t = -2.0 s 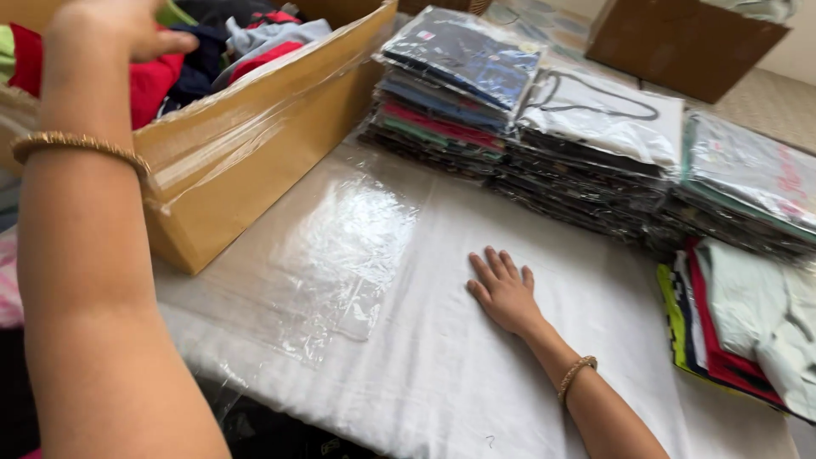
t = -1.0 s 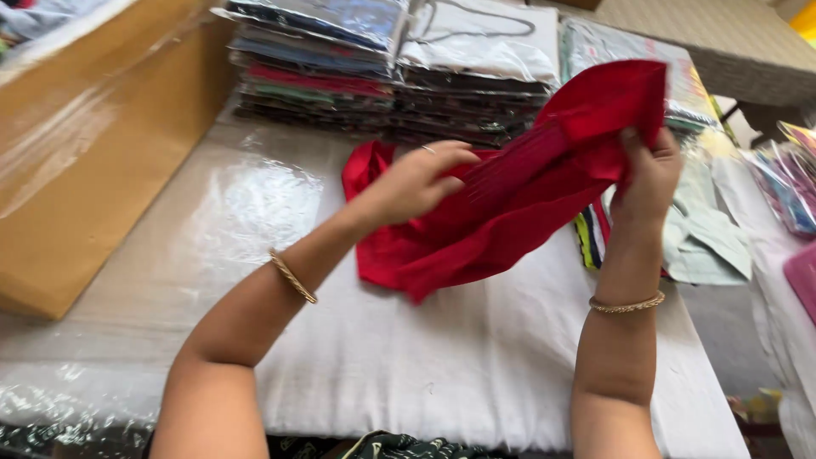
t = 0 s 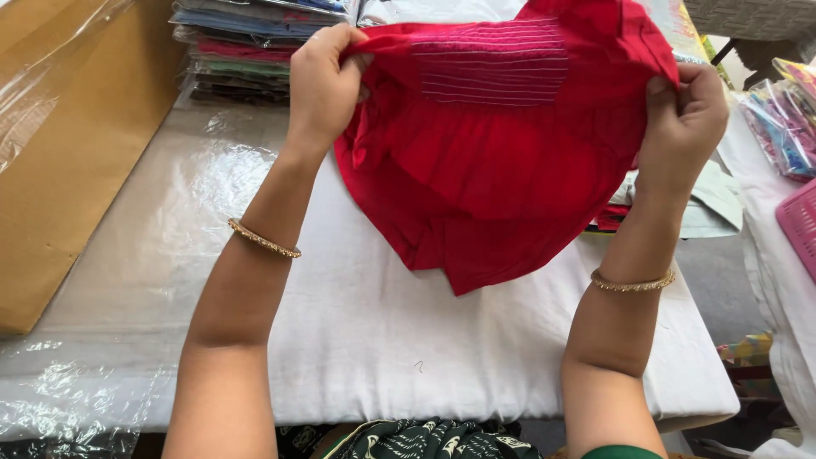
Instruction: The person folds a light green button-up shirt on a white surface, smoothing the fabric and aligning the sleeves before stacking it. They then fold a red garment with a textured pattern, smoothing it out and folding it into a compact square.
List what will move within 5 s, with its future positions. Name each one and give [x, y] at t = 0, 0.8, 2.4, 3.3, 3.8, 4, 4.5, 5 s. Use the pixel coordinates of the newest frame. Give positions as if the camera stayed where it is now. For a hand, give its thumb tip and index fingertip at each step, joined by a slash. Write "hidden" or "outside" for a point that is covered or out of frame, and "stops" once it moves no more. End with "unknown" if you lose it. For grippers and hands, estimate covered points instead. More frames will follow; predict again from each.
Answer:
red top with smocked panel: [491, 140] [333, 229] [439, 94] [405, 195] [449, 67] [469, 34] [435, 211] [409, 244]
left hand: [357, 47]/[361, 38] [219, 150]/[213, 145] outside [301, 108]/[305, 78] unknown
right hand: [651, 81]/[653, 79] [425, 192]/[430, 143] [621, 50]/[606, 27] [508, 161]/[507, 140] outside outside [583, 348]/[567, 333] [562, 409]/[548, 404]

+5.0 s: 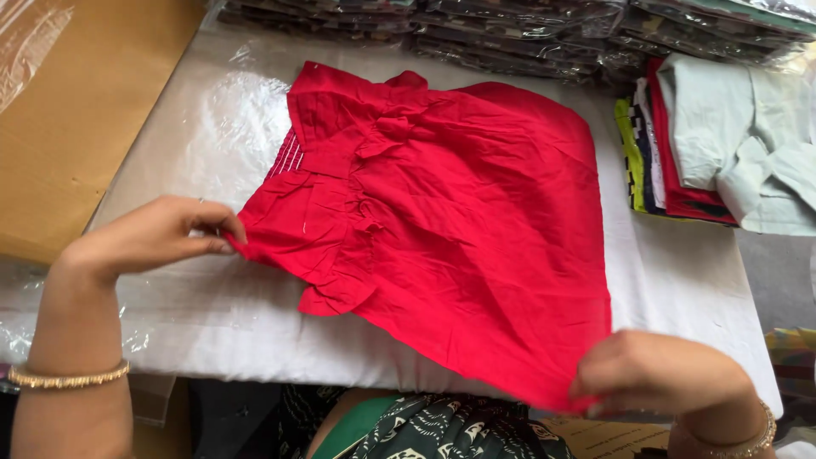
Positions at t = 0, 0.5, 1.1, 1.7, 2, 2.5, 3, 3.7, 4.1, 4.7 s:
red top with smocked panel: [446, 217] [449, 193] [457, 186] [452, 178] [461, 167] [461, 182] [452, 177] [450, 188] [445, 183] [443, 167]
left hand: [233, 247]/[244, 241] [296, 169]/[299, 162] [290, 111]/[294, 97] [322, 93]/[316, 50] [427, 160]/[426, 136] [415, 158]/[422, 134] [312, 141]/[305, 130] [368, 235]/[390, 198] [361, 137]/[372, 135] [346, 71]/[340, 49]
right hand: [598, 407]/[583, 401] [584, 258]/[585, 248] [587, 183]/[615, 149] [556, 107]/[576, 71] [416, 213]/[419, 173] [561, 211]/[581, 177] [549, 220]/[562, 192] [537, 238]/[532, 200] [564, 153]/[560, 140] [560, 94]/[565, 80]

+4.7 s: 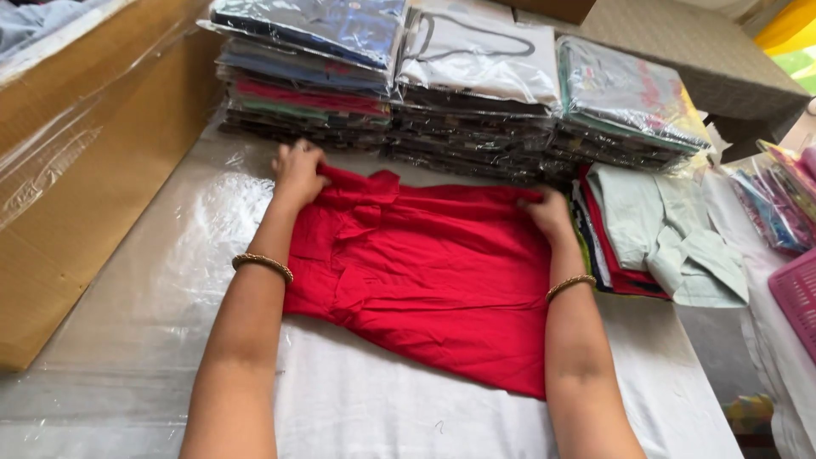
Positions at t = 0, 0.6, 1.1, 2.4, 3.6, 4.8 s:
red top with smocked panel: [421, 270] [429, 292] [422, 323] [438, 275] [430, 289] [417, 276]
left hand: [327, 183]/[323, 164] [293, 191]/[302, 178] [274, 250]/[290, 250] [317, 199]/[315, 182] [295, 228]/[296, 193] [337, 239]/[335, 203]
right hand: [521, 203]/[524, 192] [566, 243]/[558, 228] [560, 308]/[545, 301] [537, 223]/[552, 207] [526, 290]/[518, 272] [502, 235]/[509, 212]

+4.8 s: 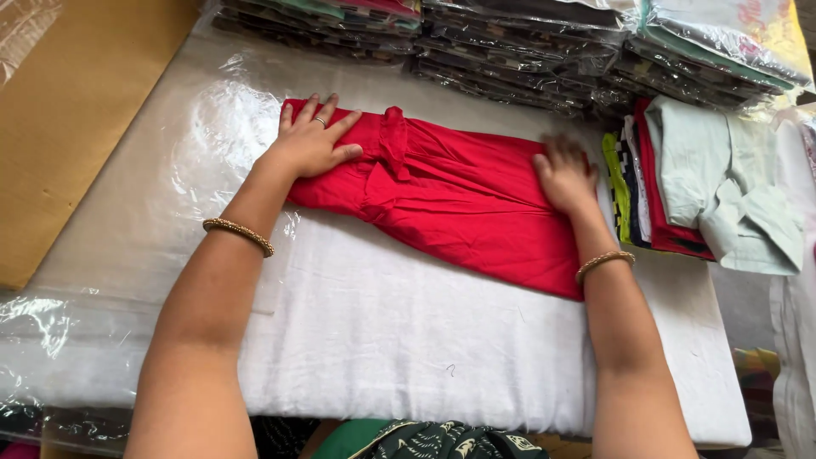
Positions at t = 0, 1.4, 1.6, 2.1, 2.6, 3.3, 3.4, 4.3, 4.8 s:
red top with smocked panel: [440, 194] [452, 200] [448, 195] [451, 193] [447, 187] [439, 186] [436, 184] [431, 185] [413, 180]
left hand: [360, 147]/[359, 108] [365, 208]/[368, 181] [364, 211]/[371, 176] [365, 206]/[371, 173] [366, 199]/[368, 166] [353, 189]/[359, 160] [354, 184]/[360, 156] [572, 259]/[582, 253] [528, 255]/[515, 242]
right hand: [534, 159]/[544, 136] [534, 248]/[533, 210] [528, 237]/[532, 214] [603, 220]/[600, 207] [576, 182]/[585, 161] [557, 175]/[583, 148] [557, 174]/[582, 147] [564, 165]/[571, 157] [518, 141]/[514, 144]

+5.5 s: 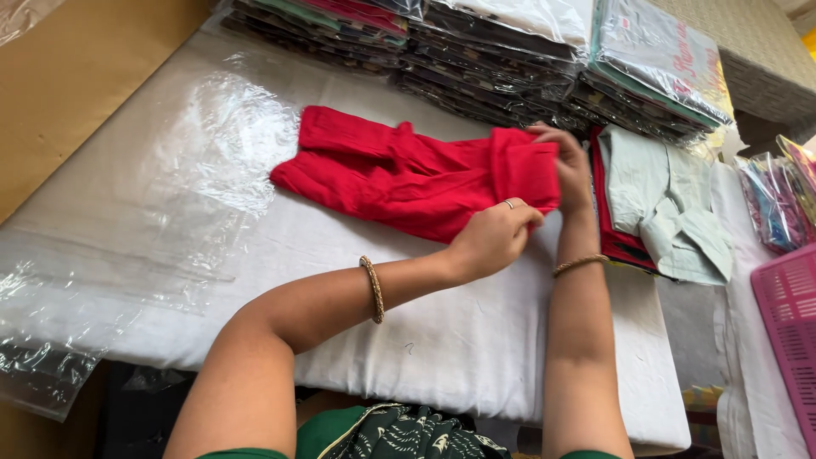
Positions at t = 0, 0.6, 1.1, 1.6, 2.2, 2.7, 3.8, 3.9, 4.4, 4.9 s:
red top with smocked panel: [421, 179] [378, 172] [357, 172] [467, 82] [454, 182] stops
left hand: [525, 229]/[533, 225] [342, 178]/[331, 168] [300, 186]/[279, 170] [401, 51]/[406, 42] [419, 155]/[432, 148] [415, 123]/[419, 125] [391, 147]/[393, 135] [395, 145]/[393, 125] [409, 146]/[396, 123] [406, 141]/[395, 127]
right hand: [533, 155]/[530, 145] [395, 93]/[396, 89] [342, 119]/[344, 107] [519, 84]/[530, 64] [521, 174]/[510, 153] [474, 165]/[481, 142] [514, 176]/[513, 186] [508, 184]/[510, 198] [497, 190]/[499, 198] [497, 189]/[501, 197]

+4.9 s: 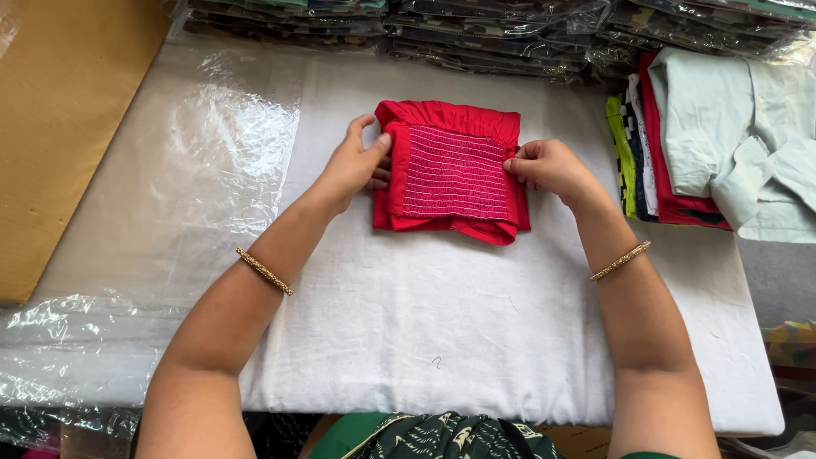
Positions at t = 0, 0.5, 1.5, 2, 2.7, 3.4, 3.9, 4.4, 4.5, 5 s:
left hand: [386, 135]/[373, 119] [378, 152]/[375, 114] [393, 177]/[401, 123] [391, 178]/[396, 121] [389, 176]/[394, 120] [388, 177]/[393, 120] [399, 161]/[392, 115] [430, 187]/[416, 135] [412, 168]/[393, 125] [453, 141]/[437, 105]
right hand: [506, 164]/[512, 171] [509, 160]/[514, 168] [525, 141]/[518, 155] [513, 144]/[528, 135] [516, 142]/[519, 108] [508, 147]/[517, 113] [507, 136]/[512, 108] [460, 162]/[466, 126] [481, 142]/[488, 109] [455, 149]/[460, 114]

